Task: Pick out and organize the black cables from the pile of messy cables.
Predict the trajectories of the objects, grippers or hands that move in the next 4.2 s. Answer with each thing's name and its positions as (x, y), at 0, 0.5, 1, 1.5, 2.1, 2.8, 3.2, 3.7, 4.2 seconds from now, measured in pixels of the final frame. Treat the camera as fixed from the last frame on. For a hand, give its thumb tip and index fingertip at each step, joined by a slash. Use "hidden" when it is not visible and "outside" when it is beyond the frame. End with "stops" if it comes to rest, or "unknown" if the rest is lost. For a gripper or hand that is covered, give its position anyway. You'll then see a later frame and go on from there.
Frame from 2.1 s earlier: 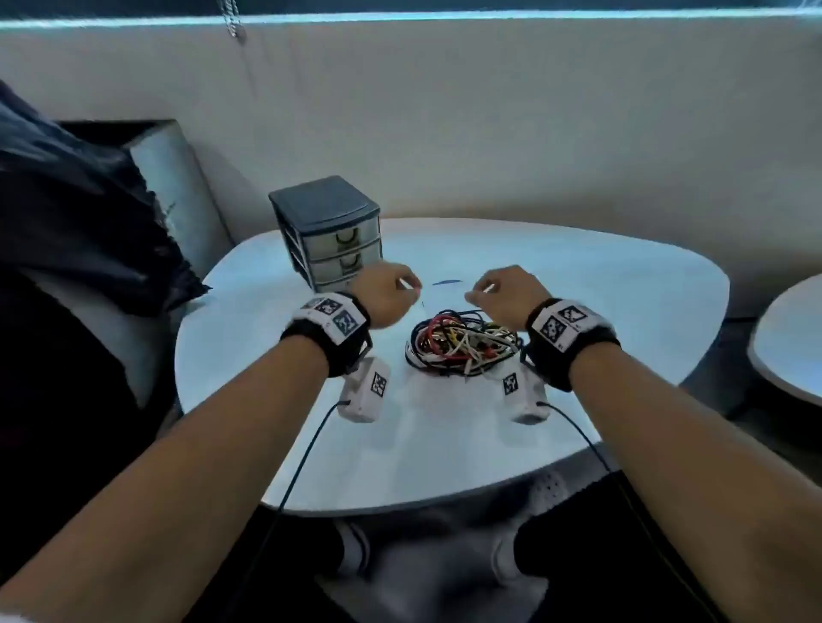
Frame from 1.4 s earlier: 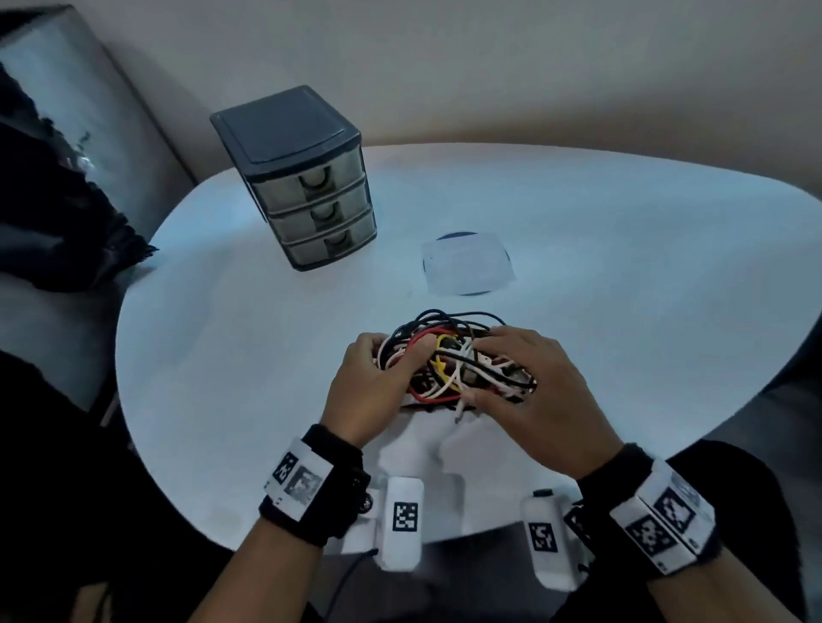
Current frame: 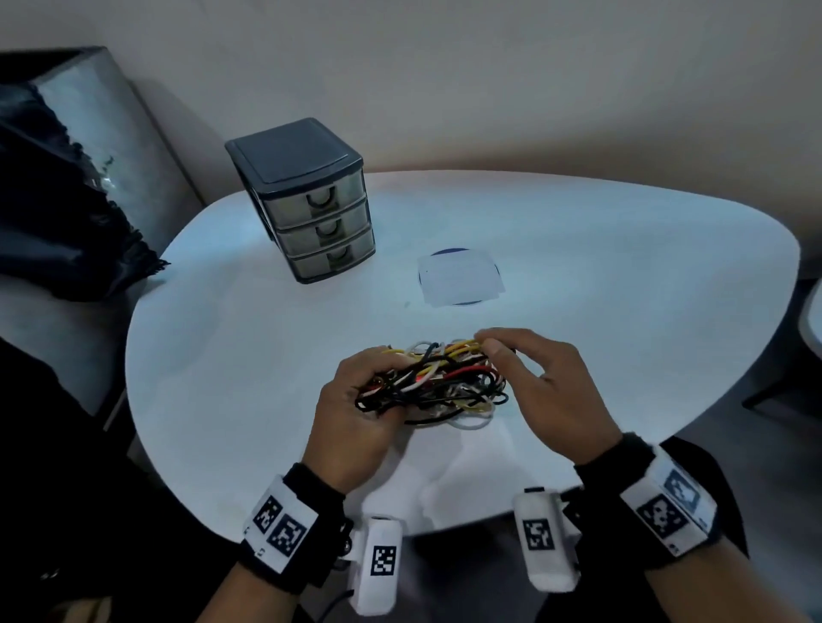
tangled bundle of multicolored cables: (434, 382) (436, 379) (427, 377) (426, 376) (431, 385) (439, 373) (439, 368) (463, 357) (461, 359)
left hand: (402, 412)/(411, 362) (405, 402)/(425, 354) (431, 421)/(380, 348) (405, 359)/(392, 358) (423, 429)/(398, 367) (435, 411)/(412, 352) (427, 413)/(406, 356) (454, 423)/(452, 365) (463, 414)/(442, 349)
right hand: (488, 343)/(474, 339) (458, 370)/(459, 369) (466, 360)/(456, 363) (461, 364)/(454, 367) (453, 423)/(473, 432) (464, 418)/(477, 421) (463, 403)/(460, 422) (468, 400)/(482, 403) (466, 405)/(481, 415)

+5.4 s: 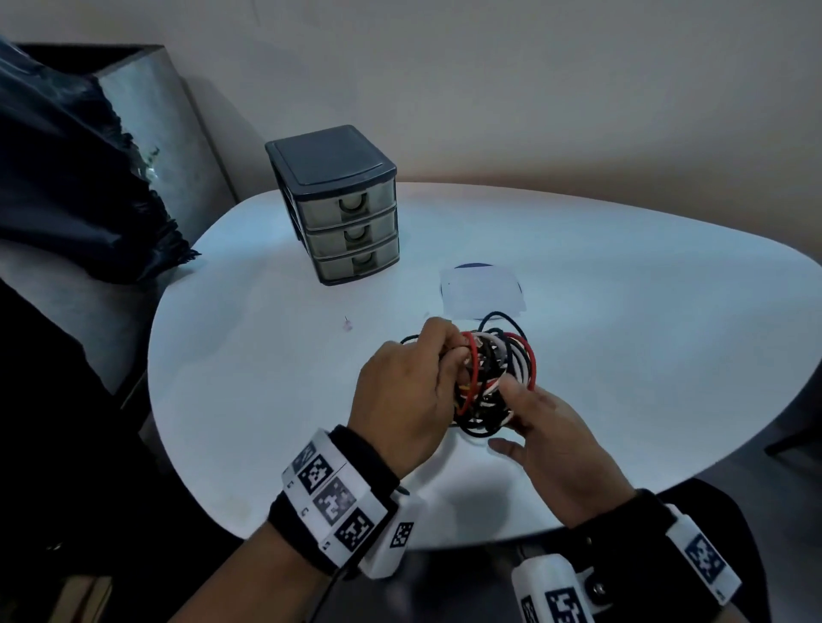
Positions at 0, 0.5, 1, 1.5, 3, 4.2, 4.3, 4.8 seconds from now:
tangled bundle of multicolored cables: (485, 379) (505, 374) (503, 371) (489, 372) (477, 416) (453, 391) (454, 389) (447, 368)
left hand: (460, 348)/(459, 351) (469, 372)/(497, 353) (482, 377)/(490, 361) (472, 362)/(470, 365) (458, 396)/(447, 388) (438, 407)/(429, 349) (440, 403)/(433, 341) (426, 316)/(427, 328)
right hand: (499, 385)/(472, 385) (508, 387)/(497, 382) (508, 388)/(498, 385) (499, 388)/(478, 372) (500, 341)/(482, 349) (495, 382)/(490, 395) (489, 375)/(480, 385) (519, 359)/(505, 359)

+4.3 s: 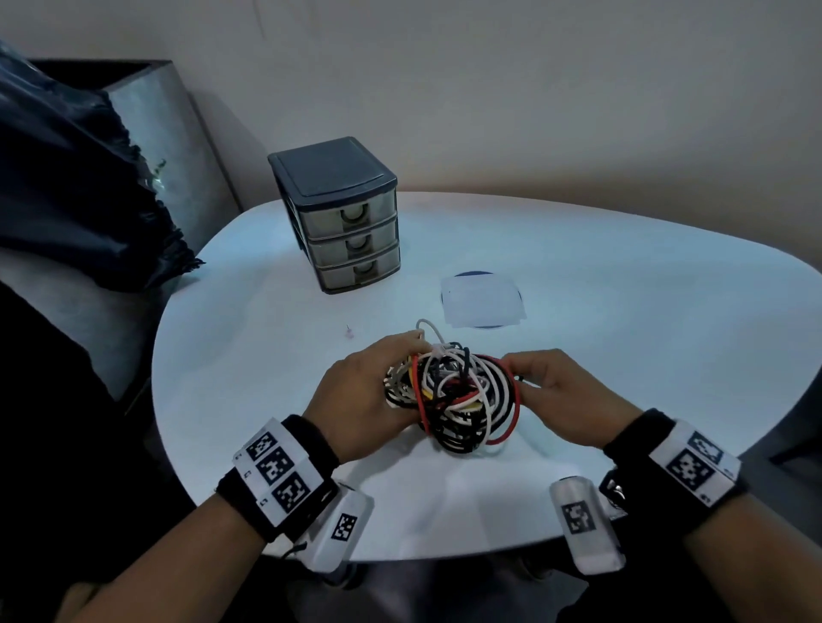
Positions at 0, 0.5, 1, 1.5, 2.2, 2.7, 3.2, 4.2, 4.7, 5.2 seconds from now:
tangled bundle of multicolored cables: (453, 397) (446, 376) (443, 370) (432, 377) (441, 367) (436, 376) (429, 381) (427, 384) (414, 395) (419, 386)
black cable: hidden hidden hidden (507, 384) (453, 437) (480, 313) (481, 347) (573, 347) (486, 363) (488, 341)
left hand: (440, 410)/(433, 349) (425, 324)/(426, 336) (434, 364)/(442, 349) (416, 335)/(428, 345) (430, 342)/(434, 344) (399, 362)/(418, 351) (397, 356)/(418, 357) (391, 357)/(428, 339) (365, 315)/(340, 319) (375, 402)/(382, 352)
right hand: (488, 383)/(479, 392) (518, 366)/(504, 367) (503, 336)/(487, 339) (498, 328)/(486, 329) (499, 317)/(495, 323) (492, 298)/(484, 311) (479, 348)/(481, 360) (610, 248)/(601, 263) (494, 358)/(493, 333) (484, 359)/(486, 327)

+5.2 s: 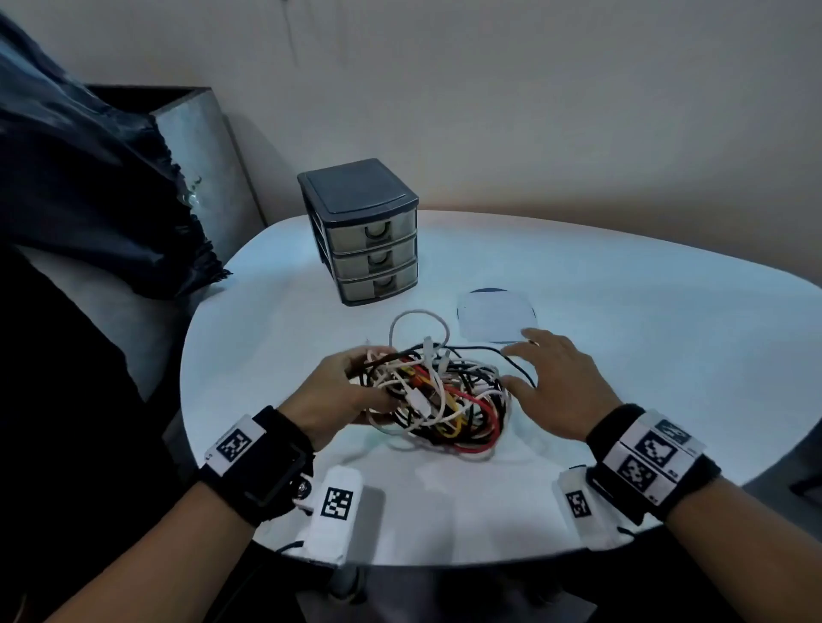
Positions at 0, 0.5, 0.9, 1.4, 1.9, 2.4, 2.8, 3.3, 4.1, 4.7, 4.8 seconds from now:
tangled bundle of multicolored cables: (437, 397) (416, 382) (424, 377) (452, 381) (455, 381) (478, 369) (449, 372) (434, 450) (400, 416) (372, 376) (385, 376)
black cable: (503, 356) (527, 401) (495, 408) (503, 442) (449, 447) (510, 364) (506, 356) (507, 421) (608, 391) (538, 390) (538, 415)
left hand: (394, 411)/(401, 363) (393, 404)/(374, 331) (380, 365)/(382, 361) (429, 371)/(431, 329) (446, 341)/(432, 361) (467, 373)/(454, 329) (457, 366)/(436, 347) (475, 436)/(432, 431) (435, 387)/(378, 395) (371, 378)/(362, 338) (381, 385)/(374, 336)
right hand: (500, 373)/(501, 342) (492, 364)/(491, 372) (483, 353)/(474, 358) (459, 344)/(462, 354) (443, 374)/(461, 380) (486, 356)/(484, 374) (529, 369)/(517, 395) (515, 429)/(518, 479) (612, 369)/(616, 395) (628, 319)/(636, 339) (569, 313)/(568, 306)

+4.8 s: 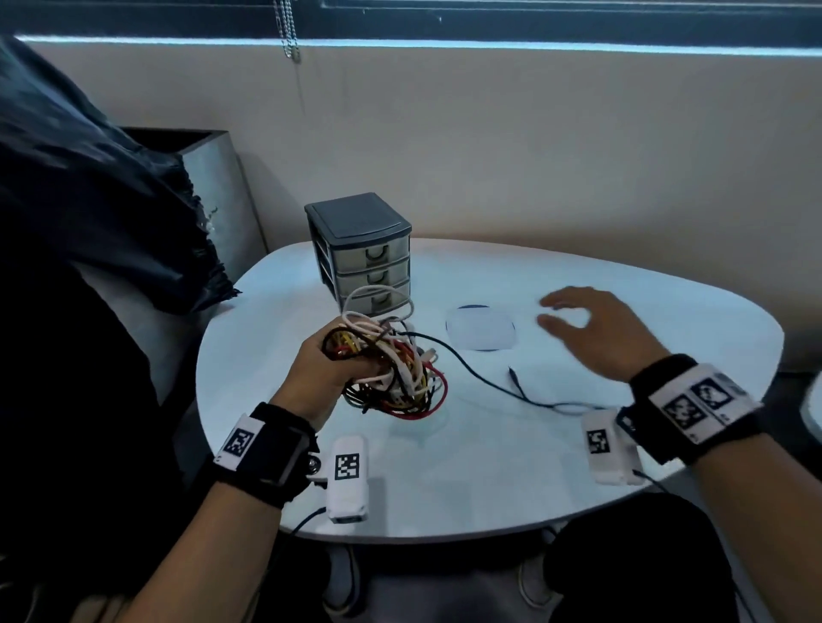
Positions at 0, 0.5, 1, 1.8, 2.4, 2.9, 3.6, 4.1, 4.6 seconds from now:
tangled bundle of multicolored cables: (389, 366) (400, 393) (440, 406) (403, 346) (360, 348) (352, 342) (362, 338) (344, 333) (342, 304)
black cable: (514, 394) (534, 423) (532, 422) (476, 453) (513, 398) (488, 441) (463, 446) (462, 511) (441, 494)
left hand: (386, 373)/(379, 335) (391, 347)/(393, 336) (419, 337)/(439, 358) (375, 306)/(397, 320) (324, 326)/(332, 334) (317, 321)/(320, 330) (327, 313)/(328, 320) (307, 306)/(307, 313) (282, 301)/(305, 293)
right hand: (537, 314)/(537, 310) (482, 354)/(473, 353) (478, 368)/(470, 369) (424, 372)/(451, 381) (519, 384)/(529, 367) (473, 322)/(474, 339) (458, 345)/(466, 316) (481, 294)/(481, 310) (415, 382)/(429, 364)

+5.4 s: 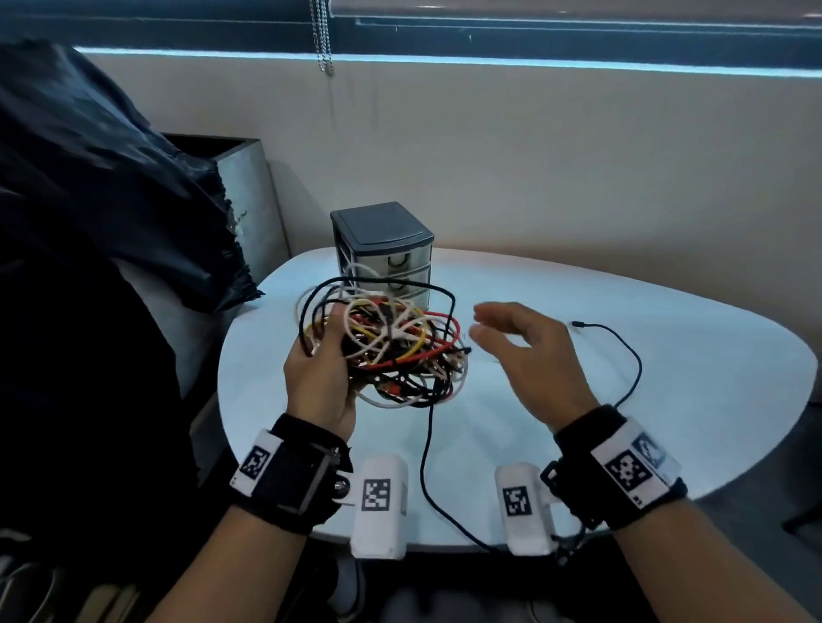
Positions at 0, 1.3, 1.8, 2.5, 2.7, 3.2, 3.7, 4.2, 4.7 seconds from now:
tangled bundle of multicolored cables: (388, 343) (369, 377) (390, 402) (375, 387) (397, 386) (393, 332) (423, 374) (438, 394) (439, 398)
black cable: (450, 518) (599, 237) (578, 313) (584, 346) (555, 316) (566, 293) (591, 323) (621, 331) (621, 344)
left hand: (343, 305)/(352, 311) (369, 327)/(336, 339) (383, 355)/(360, 357) (384, 330)/(351, 341) (414, 343)/(395, 339) (417, 302)/(402, 286) (447, 357)/(424, 325) (400, 419)/(398, 385) (409, 360)/(386, 382)
right hand: (470, 328)/(471, 313) (585, 253)/(678, 150) (444, 425)/(432, 397) (665, 318)/(661, 276) (572, 329)/(558, 301) (475, 314)/(466, 289) (463, 330)/(462, 326) (502, 329)/(494, 328) (485, 362)/(483, 369)

